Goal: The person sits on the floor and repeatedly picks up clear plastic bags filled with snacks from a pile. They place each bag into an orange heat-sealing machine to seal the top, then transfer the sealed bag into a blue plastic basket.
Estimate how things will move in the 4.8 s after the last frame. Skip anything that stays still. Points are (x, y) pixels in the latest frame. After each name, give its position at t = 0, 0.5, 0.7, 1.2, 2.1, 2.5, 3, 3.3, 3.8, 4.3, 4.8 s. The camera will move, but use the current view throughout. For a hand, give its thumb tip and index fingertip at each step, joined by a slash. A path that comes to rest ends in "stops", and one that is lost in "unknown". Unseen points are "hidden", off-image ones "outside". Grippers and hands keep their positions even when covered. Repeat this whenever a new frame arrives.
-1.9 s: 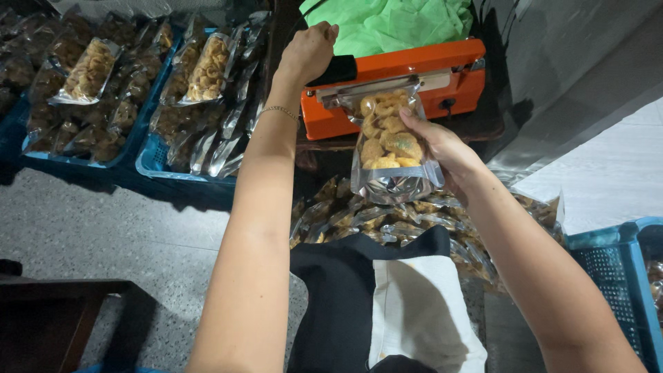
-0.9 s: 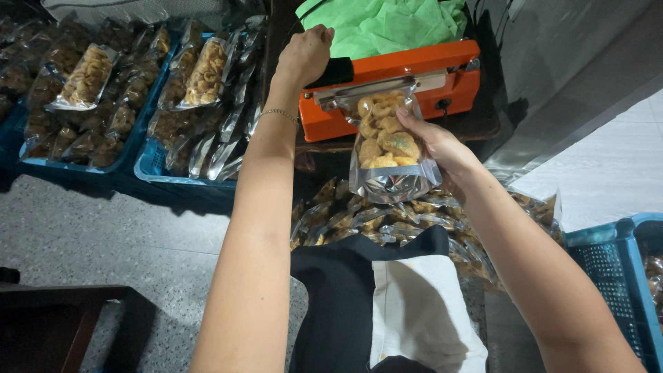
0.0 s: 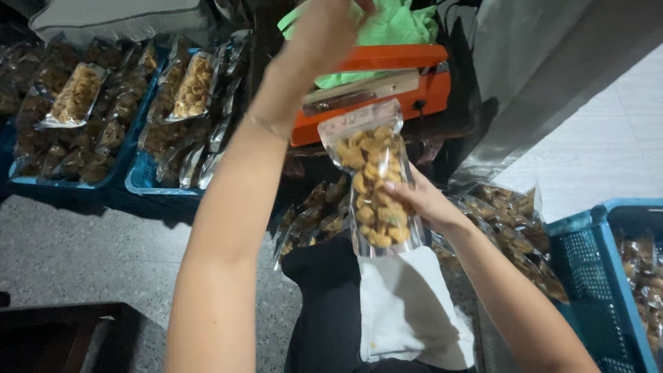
clear bag of yellow snacks: (375, 178) (458, 206) (526, 221) outside outside outside outside outside hidden hidden hidden
clear bag of yellow snacks: hidden hidden hidden hidden hidden hidden (529, 287) (555, 285) (400, 193) (361, 161) (346, 133)
left hand: (373, 9)/(370, 4) (436, 150)/(431, 147) (501, 173)/(501, 168) outside (534, 224)/(540, 201) (483, 227)/(481, 213) (500, 239)/(508, 225) (542, 285)/(565, 246) (373, 147)/(385, 132) outside (310, 10)/(303, 17)
right hand: (388, 186)/(384, 160) (465, 228)/(470, 183) (542, 240)/(543, 183) outside outside (549, 297)/(557, 271) (550, 293)/(547, 281) (597, 291)/(578, 262) (430, 197)/(437, 128) (376, 137)/(358, 154) (361, 108)/(347, 125)

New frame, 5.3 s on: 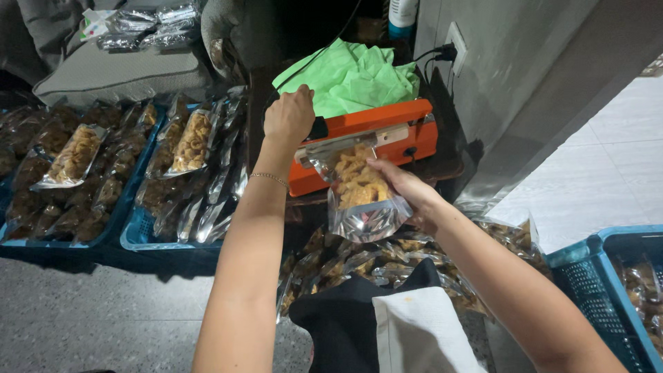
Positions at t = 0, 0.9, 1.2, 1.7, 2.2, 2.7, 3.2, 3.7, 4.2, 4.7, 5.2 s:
clear bag of yellow snacks: (359, 186) (354, 186) (358, 186) (359, 185) (360, 184) (364, 193) (413, 261) (588, 322) outside outside outside
orange heat sealer arm with black handle: (354, 122) (357, 124) (359, 123) (358, 123) (357, 124) (356, 123) (348, 107) stops
left hand: (311, 93)/(303, 101) (309, 97)/(304, 101) (315, 100)/(309, 102) (313, 99)/(309, 102) (313, 97)/(309, 103) (313, 98)/(307, 100) (430, 161)/(419, 140) (454, 210)/(446, 203) (514, 208)/(509, 209) (611, 365)/(602, 311) (658, 357)/outside
right hand: (371, 161)/(357, 176) (371, 160)/(356, 175) (373, 159)/(357, 174) (372, 159)/(359, 176) (373, 160)/(358, 174) (372, 165)/(359, 175) (403, 251)/(400, 217) (517, 287)/(510, 249) (576, 304)/(564, 267) outside outside

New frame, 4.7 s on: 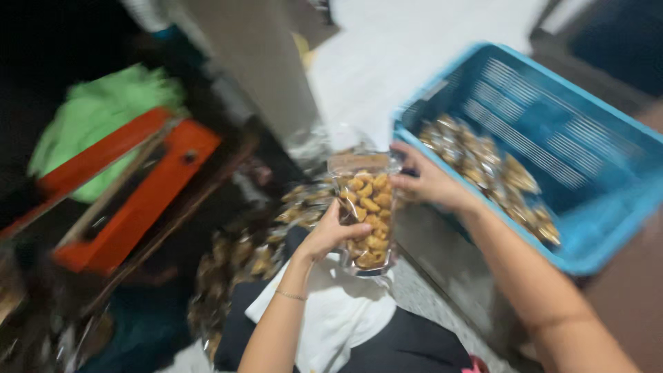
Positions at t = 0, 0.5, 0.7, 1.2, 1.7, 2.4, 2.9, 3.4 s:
clear bag of yellow snacks: (365, 211) (603, 125) (584, 149) (536, 197) (505, 187) (505, 187) hidden hidden
clear bag of yellow snacks: hidden (391, 200) (391, 200) (391, 200) (391, 200) (376, 197) (230, 220) (151, 247)
orange heat sealer arm with black handle: (70, 171) (70, 171) (70, 171) (70, 171) (70, 171) (70, 171) (70, 171) (86, 171)
left hand: (368, 228)/(360, 191) (402, 197)/(389, 158) (366, 214)/(352, 184) (326, 228)/(311, 207) (329, 227)/(318, 209) (357, 199)/(351, 164) (148, 208)/(158, 203) outside
right hand: (388, 182)/(388, 147) (629, 134)/(615, 120) (593, 156)/(590, 152) (533, 198)/(537, 192) (410, 192)/(410, 175) (393, 185)/(382, 174) (223, 244)/(214, 201) (110, 242)/(123, 251)

